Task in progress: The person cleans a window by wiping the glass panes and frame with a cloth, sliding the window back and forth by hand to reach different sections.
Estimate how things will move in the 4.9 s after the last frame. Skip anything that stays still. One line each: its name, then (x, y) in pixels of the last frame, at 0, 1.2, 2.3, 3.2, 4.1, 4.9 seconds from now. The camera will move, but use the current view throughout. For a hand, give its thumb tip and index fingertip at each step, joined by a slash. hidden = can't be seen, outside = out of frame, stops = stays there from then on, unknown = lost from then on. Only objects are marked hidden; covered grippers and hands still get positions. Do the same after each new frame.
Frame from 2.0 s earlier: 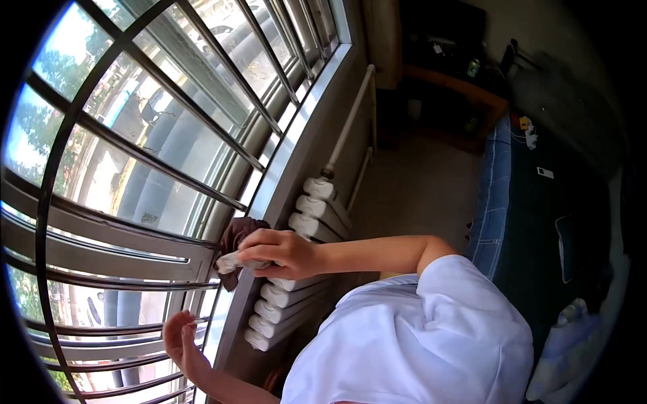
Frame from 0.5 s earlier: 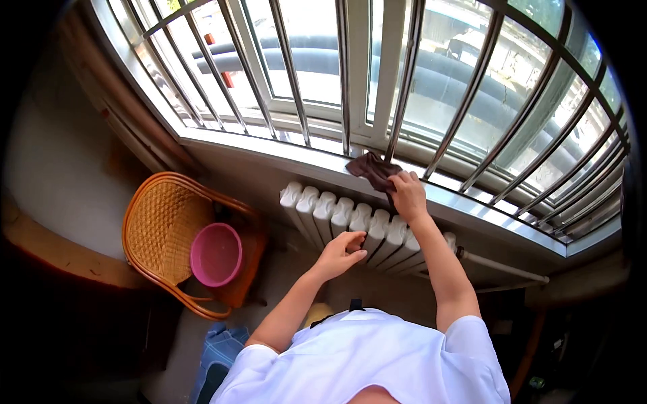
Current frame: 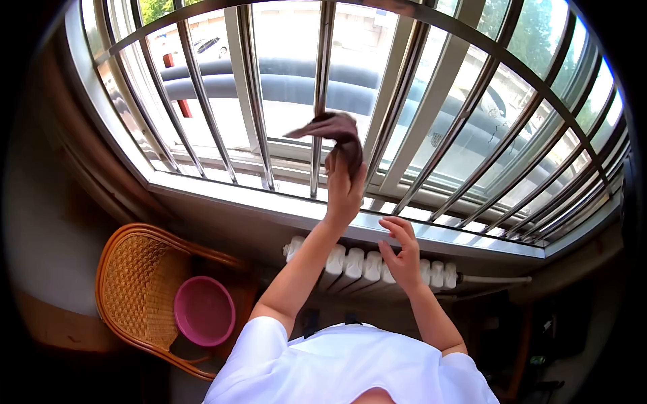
dark brown cloth: (336, 133) (412, 45) outside hidden hidden outside
left hand: (365, 164)/(352, 144) (396, 42)/(405, 30) outside unknown
right hand: (382, 243)/(381, 221) (440, 193)/(436, 188) (456, 114)/(459, 92) (447, 119)/(441, 111) (446, 120)/(442, 115) (449, 115)/(444, 117)

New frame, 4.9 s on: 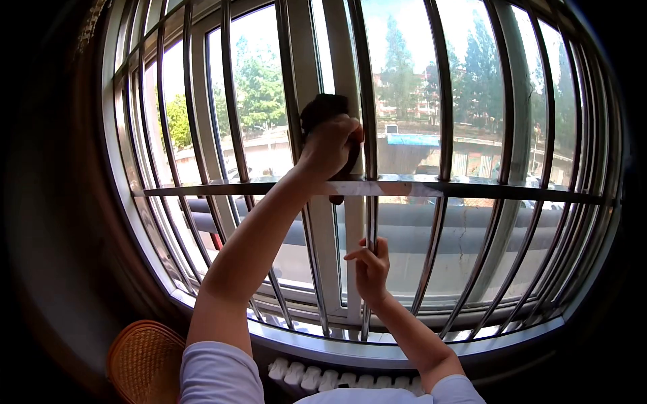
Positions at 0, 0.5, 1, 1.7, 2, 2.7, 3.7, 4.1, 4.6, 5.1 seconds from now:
dark brown cloth: (328, 123) (330, 181) (323, 236) (351, 250) (352, 293) (350, 300) (351, 293) (334, 292) (348, 323) (376, 352)
white-framed sliding window pane: (465, 157) (465, 157) (465, 157) (465, 157) (465, 157) (465, 157) (465, 187) (443, 189) (431, 177) (448, 173)
left hand: (344, 140)/(355, 129) (351, 217)/(351, 203) (317, 274)/(316, 253) (299, 274)/(296, 264) (305, 285)/(302, 271) (321, 260)/(320, 254) (334, 273)/(317, 247) (330, 264)/(312, 247) (319, 260)/(297, 239) (321, 270)/(301, 251)
right hand: (358, 254)/(348, 258) (318, 277)/(361, 237) (301, 256)/(312, 238) (342, 248)/(357, 233) (343, 291)/(353, 279) (347, 308)/(350, 288) (343, 297)/(343, 288) (330, 293)/(325, 285) (351, 327)/(346, 315) (385, 347)/(386, 341)

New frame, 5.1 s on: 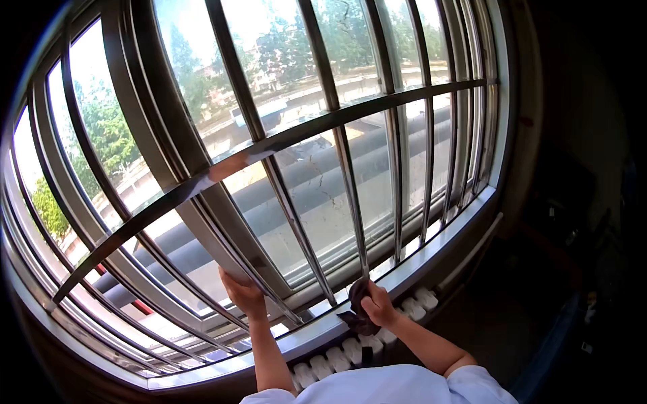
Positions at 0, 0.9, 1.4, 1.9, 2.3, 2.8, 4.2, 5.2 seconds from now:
dark brown cloth: (360, 305) (470, 189) (472, 188) (450, 229) (305, 317) (258, 273) (269, 260) (265, 268)
white-framed sliding window pane: (323, 111) (354, 101) (322, 112) (273, 125) (273, 125) (273, 125) (246, 100) (249, 108)
left hand: (251, 268)/(221, 262) (248, 272)/(209, 272) (225, 282)/(210, 275) (247, 291)/(244, 282) (309, 323)/(301, 310) (193, 312)/(186, 307) (181, 279)/(154, 274) (180, 287)/(158, 278)
right hand: (364, 295)/(359, 290) (458, 163)/(461, 159) (462, 168)/(457, 166) (448, 211)/(449, 204) (294, 302)/(294, 284) (263, 275)/(255, 241) (272, 265)/(263, 253) (275, 271)/(261, 270)

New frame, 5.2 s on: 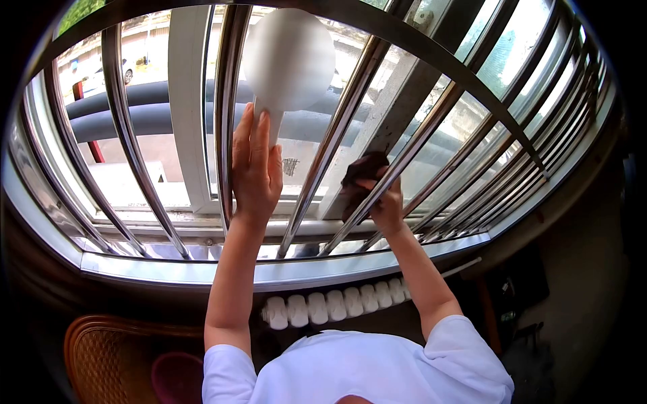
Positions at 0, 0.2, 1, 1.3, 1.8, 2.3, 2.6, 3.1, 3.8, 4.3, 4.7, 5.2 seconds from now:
dark brown cloth: (364, 182) (386, 186) (444, 115) (385, 152) (420, 103) (419, 114) (364, 208) (395, 241) (402, 215) (422, 222) (431, 224) (440, 235)
white-framed sliding window pane: (445, 50) (449, 59) (449, 61) (443, 56) (442, 57) (442, 58) (450, 57) (485, 97) (484, 94) (474, 97) (488, 108) (490, 118)
left hand: (274, 144)/(268, 112) (277, 143)/(270, 111) (251, 138)/(238, 107) (251, 141)/(238, 109) unknown
right hand: (370, 191)/(364, 182) (385, 184)/(392, 171) (440, 112)/(465, 98) (377, 172)/(376, 155) (430, 100)/(443, 79) (430, 111)/(446, 93) (367, 213)/(365, 197) (393, 247)/(407, 228) (406, 212)/(420, 197) (426, 218)/(436, 210) (430, 223)/(443, 211) (438, 235)/(449, 225)

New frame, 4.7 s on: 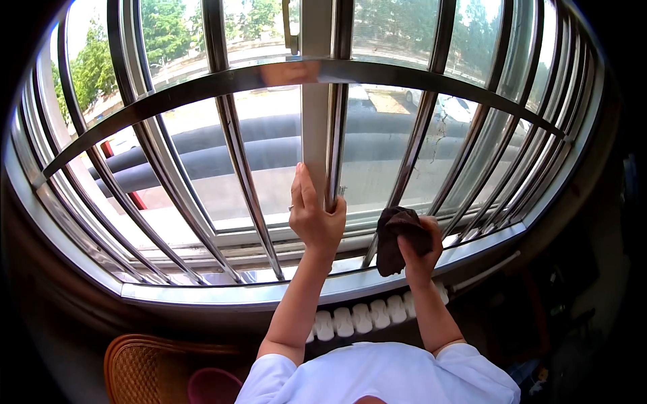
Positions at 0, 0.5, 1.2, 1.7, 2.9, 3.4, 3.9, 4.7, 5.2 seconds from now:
dark brown cloth: (400, 236) (415, 247) (364, 119) (328, 170) (317, 203) (329, 91) (246, 10) (251, 30) (252, 48)
white-framed sliding window pane: (455, 81) (461, 93) (482, 68) (482, 68) (482, 68) (482, 68) (482, 68) (482, 68) (443, 67)
left hand: (330, 198)/(299, 163) (327, 192)/(318, 169) (333, 203)/(317, 169) (299, 207)/(296, 194) (315, 211)/(304, 191) (313, 81)/(307, 63) (269, 24)/outside (250, 38)/(231, 1) (234, 31)/(227, 18)
right hand: (398, 235)/(413, 219) (413, 247)/(427, 234) (366, 112)/(367, 87) (339, 182)/(323, 167) (347, 281)/(342, 260) (417, 209)/(417, 201) (393, 166)/(419, 136) (518, 185)/(529, 179) (544, 157)/(537, 154)

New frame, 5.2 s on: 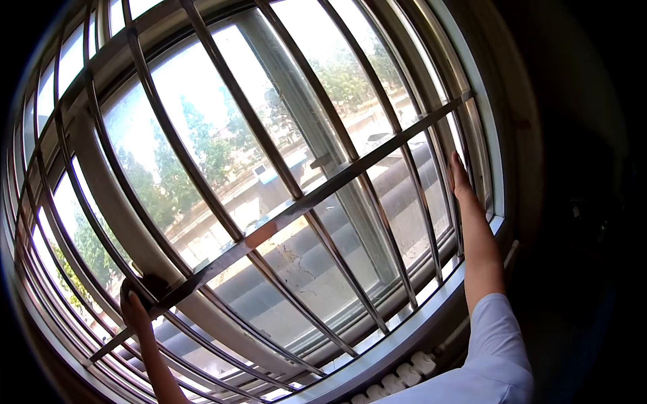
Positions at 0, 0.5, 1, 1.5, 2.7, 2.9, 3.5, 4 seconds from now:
dark brown cloth: (146, 289) (134, 293) (125, 301) (109, 292) (107, 199) (91, 172) (113, 272) (134, 292)
white-framed sliding window pane: (283, 182) (269, 189) (254, 186) (225, 208) (173, 253) stops
left hand: (130, 290)/(126, 278) (133, 293)/(126, 281) (107, 308)/(104, 299) (88, 288)/(81, 290) (112, 203)/(101, 180) (97, 180)/(85, 166) (112, 279)/(106, 265) (92, 313)/(90, 305)
right hand: (451, 148)/(449, 148) (456, 149)/(448, 150) (432, 182)/(437, 165) (445, 184)/(434, 170) (416, 273)/(411, 272) (418, 279)/(412, 279) (169, 320)/(157, 316) (129, 292)/(116, 255)

